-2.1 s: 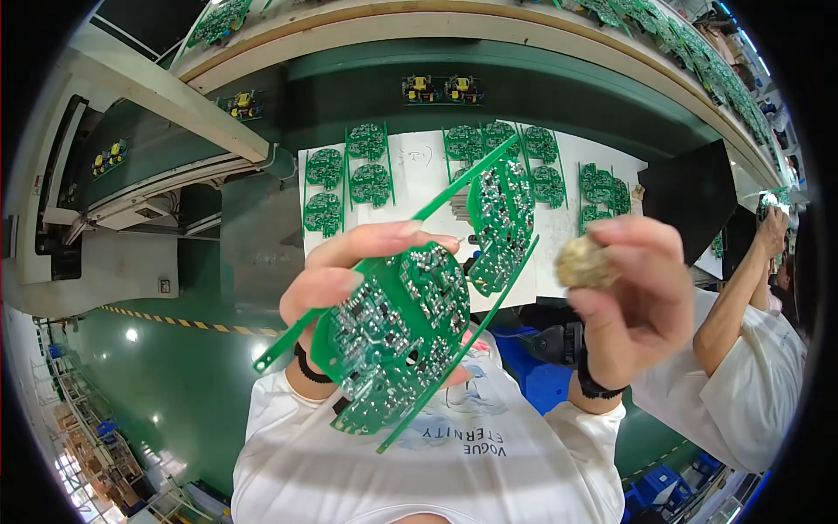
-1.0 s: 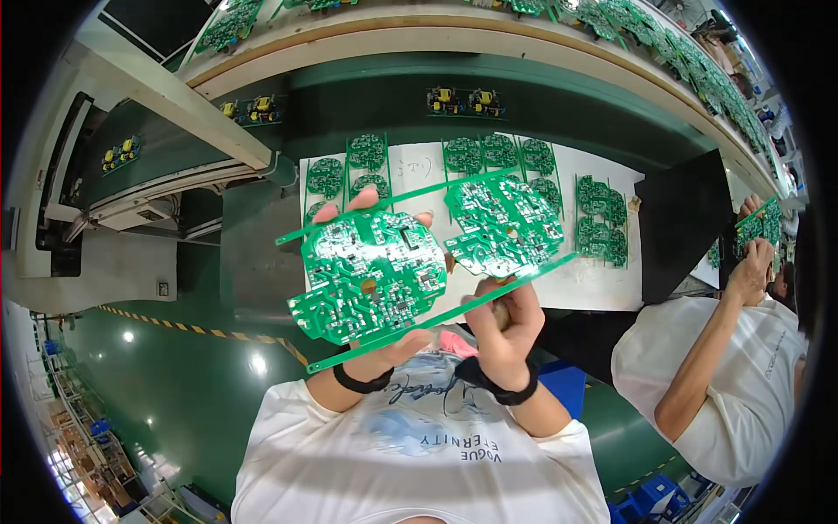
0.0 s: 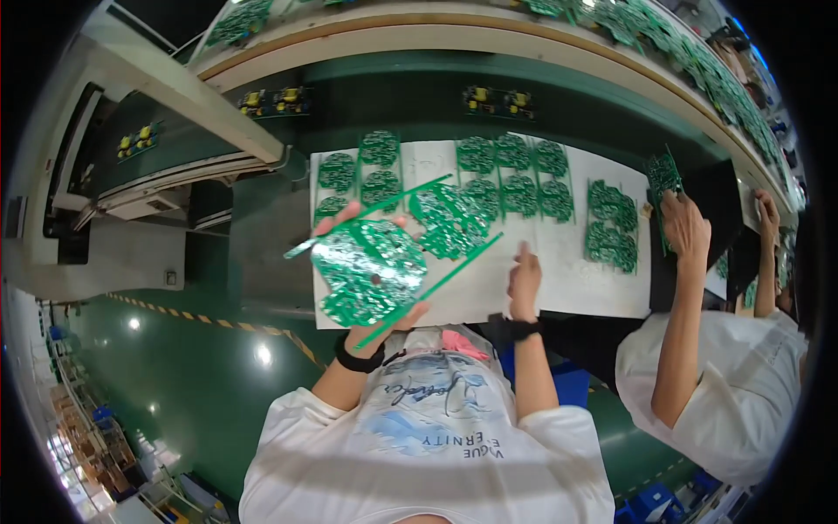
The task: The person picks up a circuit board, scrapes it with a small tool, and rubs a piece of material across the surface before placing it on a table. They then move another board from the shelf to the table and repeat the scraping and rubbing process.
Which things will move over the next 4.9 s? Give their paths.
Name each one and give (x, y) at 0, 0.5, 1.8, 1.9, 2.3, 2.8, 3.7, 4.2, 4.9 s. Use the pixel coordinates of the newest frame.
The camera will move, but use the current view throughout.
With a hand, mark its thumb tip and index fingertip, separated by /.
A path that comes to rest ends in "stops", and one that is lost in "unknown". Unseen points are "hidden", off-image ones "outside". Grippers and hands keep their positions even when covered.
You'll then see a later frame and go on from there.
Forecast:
green circuit board panel: (399, 252) (353, 286) (322, 278) (329, 278) (401, 276) (282, 346) (428, 324) (418, 314) (437, 339)
yellowish lump of cleaning putty: (470, 324) (437, 327) (383, 345) (389, 348) (470, 328) (467, 276) (549, 288) (510, 276) (466, 287)
left hand: (430, 307)/(331, 214) (388, 284)/(366, 204) (406, 262)/(380, 207) (401, 263)/(382, 213) (461, 304)/(415, 191) (354, 287)/(465, 236) (392, 278)/(497, 288) (391, 281)/(492, 289) (411, 326)/(520, 322)
right hand: (518, 248)/(515, 260) (438, 341)/(442, 315) (407, 361)/(398, 348) (414, 360)/(403, 345) (454, 360)/(462, 327) (483, 281)/(480, 261) (544, 310)/(562, 279) (526, 301)/(522, 261) (496, 309)/(493, 278)

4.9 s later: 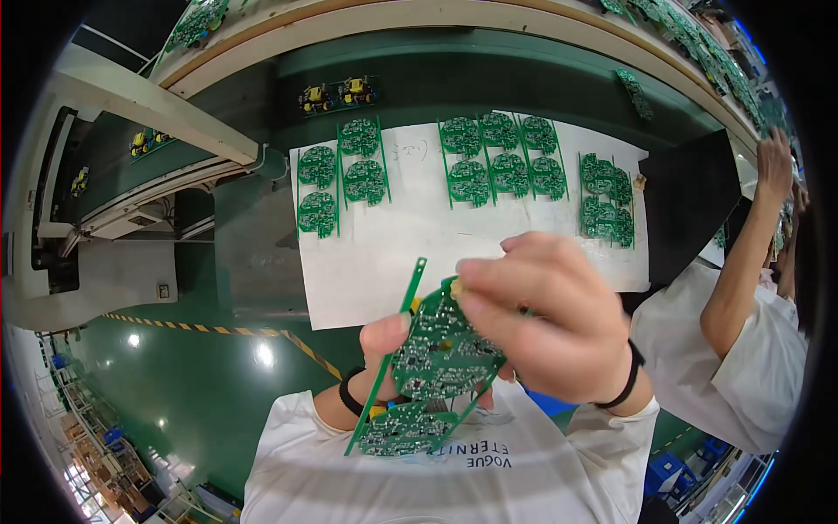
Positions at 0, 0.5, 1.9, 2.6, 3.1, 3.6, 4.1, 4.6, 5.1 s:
green circuit board panel: (429, 369) (402, 346) (496, 92) (597, 85) stops
green circuit board panel: (337, 94) (337, 94) (337, 94) (398, 80) (402, 98) (408, 157) (409, 146) stops
green circuit board panel: (543, 156) (543, 156) (543, 156) (543, 156) (543, 156) (543, 156) (543, 156) (546, 163) (529, 189)
yellowish lump of cleaning putty: (458, 288) (541, 294) hidden hidden hidden hidden hidden hidden hidden
left hand: (401, 339)/(520, 313) (380, 410)/(460, 261) (311, 238)/(322, 226) (343, 303)/(340, 298) (347, 248)/(354, 245) (401, 212)/(402, 209) (400, 221)/(390, 212) (449, 229)/(446, 220) (473, 188)/(525, 173)
right hand: (494, 308)/(488, 276) (540, 333)/(565, 280) (507, 95)/(505, 111) (432, 113)/(434, 111) (431, 137)/(426, 148) (450, 200)/(446, 208) (562, 184)/(574, 188) (560, 198)/(554, 206) (563, 257)/(554, 265)

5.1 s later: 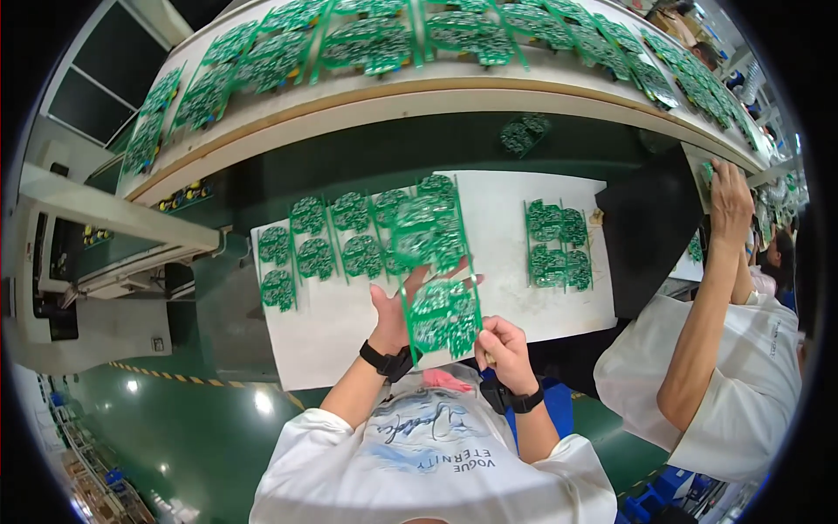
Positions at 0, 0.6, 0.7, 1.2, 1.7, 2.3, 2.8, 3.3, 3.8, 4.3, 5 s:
green circuit board panel: (436, 272) (226, 388) (217, 389) (218, 374) (253, 357) (269, 356) (282, 364) (283, 366) (259, 407) (282, 411) (256, 328)
yellowish lump of cleaning putty: hidden (279, 391) (279, 390) (276, 381) (324, 370) (297, 387) (381, 401) (449, 376) (276, 347) (304, 361) (310, 408)
left hand: (376, 282)/(441, 250) (197, 390)/(254, 326) (197, 392)/(250, 330) (197, 377)/(260, 320) (215, 345)/(287, 305) (220, 344)/(302, 305) (231, 340)/(309, 307) (237, 333)/(324, 315) (245, 407)/(344, 363) (243, 384)/(344, 359) (188, 311)/(245, 261)
right hand: (487, 327)/(481, 334) (297, 391)/(287, 389) (285, 400)/(273, 398) (299, 380)/(284, 377) (320, 371)/(304, 362) (338, 392)/(315, 387) (349, 400)/(313, 397) (419, 404)/(434, 397) (302, 374)/(284, 374) (325, 379)/(316, 367) (335, 435)/(313, 435)

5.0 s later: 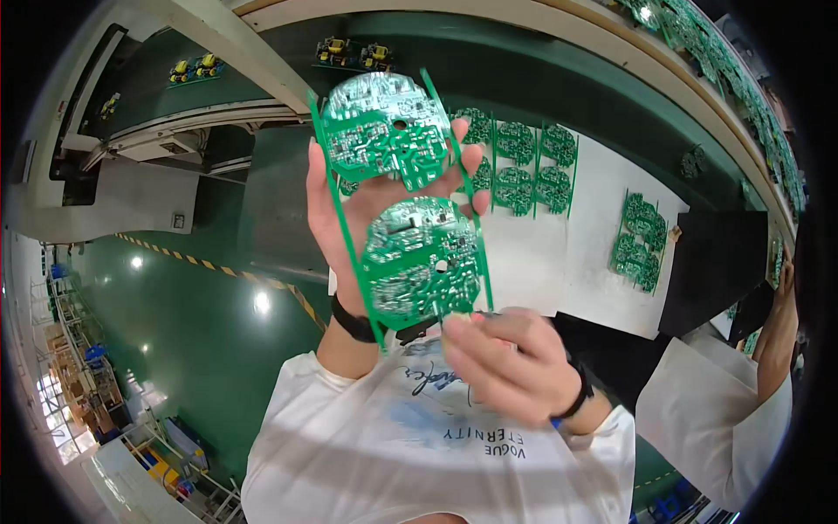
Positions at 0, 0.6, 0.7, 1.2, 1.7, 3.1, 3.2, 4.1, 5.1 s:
green circuit board panel: (401, 199) (407, 197) (395, 191) (393, 188) (388, 188) (627, 74) (624, 83) stops
green circuit board panel: (366, 154) (366, 154) (366, 154) (366, 154) (366, 154) (366, 154) (366, 154) (376, 158) (416, 233)
yellowish lump of cleaning putty: (454, 324) (464, 366) (568, 388) (483, 333) (594, 327) hidden hidden hidden hidden
left hand: (308, 144)/(431, 107) (308, 136)/(433, 102) (303, 133)/(428, 96) (299, 130)/(421, 90) (291, 136)/(409, 93) (411, 202)/(416, 196) (415, 212)/(418, 207) (369, 184)/(346, 183) (331, 202)/(434, 175)
right hand: (473, 365)/(458, 361) (494, 397)/(496, 400) (504, 383)/(500, 367) (494, 349)/(496, 338) (611, 339)/(611, 303) (570, 103)/(566, 106) (571, 115)/(567, 124) (568, 218)/(570, 215) (467, 257)/(450, 242)

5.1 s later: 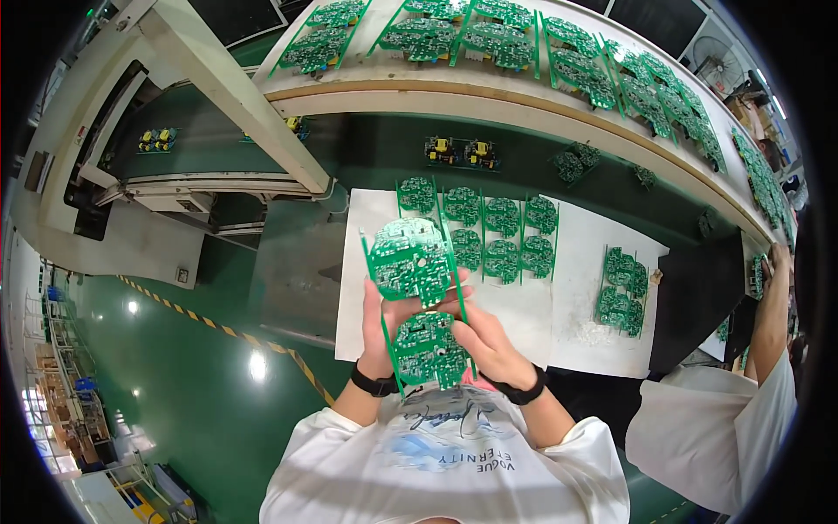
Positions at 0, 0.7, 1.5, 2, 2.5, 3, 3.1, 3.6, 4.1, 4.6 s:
green circuit board panel: (420, 304) (443, 308) (437, 303) (455, 319) (471, 355) (477, 366) (491, 367) (482, 368) (485, 357) (493, 365)
yellowish lump of cleaning putty: hidden (482, 321) (594, 356) (545, 264) (596, 296) (506, 296) (596, 320) (556, 315) (512, 294) (569, 294)
left hand: (351, 278)/(433, 255) (383, 267)/(464, 252) (383, 258)/(470, 250) (396, 281)/(488, 276) (415, 318)/(506, 326) (406, 347)/(499, 332) (420, 342)/(512, 330) (416, 339)/(504, 337) (405, 335)/(501, 331) (426, 338)/(512, 338)
right hand: (461, 321)/(447, 310) (533, 330)/(535, 313) (556, 362)/(579, 362) (591, 291)/(613, 278) (554, 299)/(568, 285) (518, 326)/(526, 318) (572, 304)/(598, 313) (556, 328)/(576, 322) (532, 335)/(530, 319) (575, 325)/(577, 309)

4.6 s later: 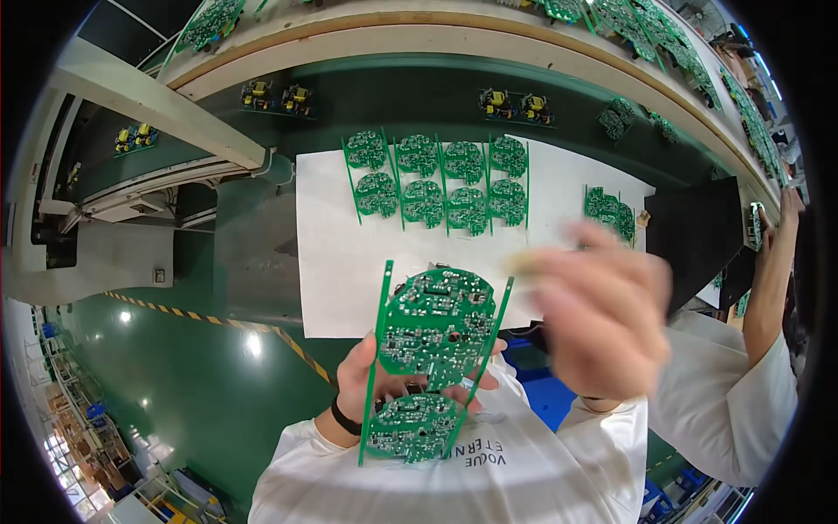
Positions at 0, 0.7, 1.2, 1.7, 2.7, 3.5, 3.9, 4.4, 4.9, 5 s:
green circuit board panel: (427, 364) (417, 353) (326, 257) (308, 258) (313, 254) (331, 231) (438, 199) hidden hidden hidden
yellowish lump of cleaning putty: (524, 265) (565, 292) (388, 352) (422, 371) (488, 341) (503, 312) hidden hidden hidden hidden
left hand: (355, 328)/(467, 312) (336, 311)/(441, 287) (272, 238)/(337, 185) (259, 244)/(319, 174) (272, 249)/(333, 173) (281, 221)/(342, 156) (393, 217)/(409, 215) (341, 263)/(345, 254) (349, 245)/(355, 234) (356, 245)/(361, 233)
right hand: (538, 305)/(536, 288) (589, 322)/(613, 310) (437, 374)/(436, 371) (429, 388)/(416, 391) (456, 367)/(461, 362) (501, 275)/(475, 283) (469, 208)/(466, 229) (509, 149)/(511, 152) (593, 51)/(619, 38) (520, 38)/(547, 6)

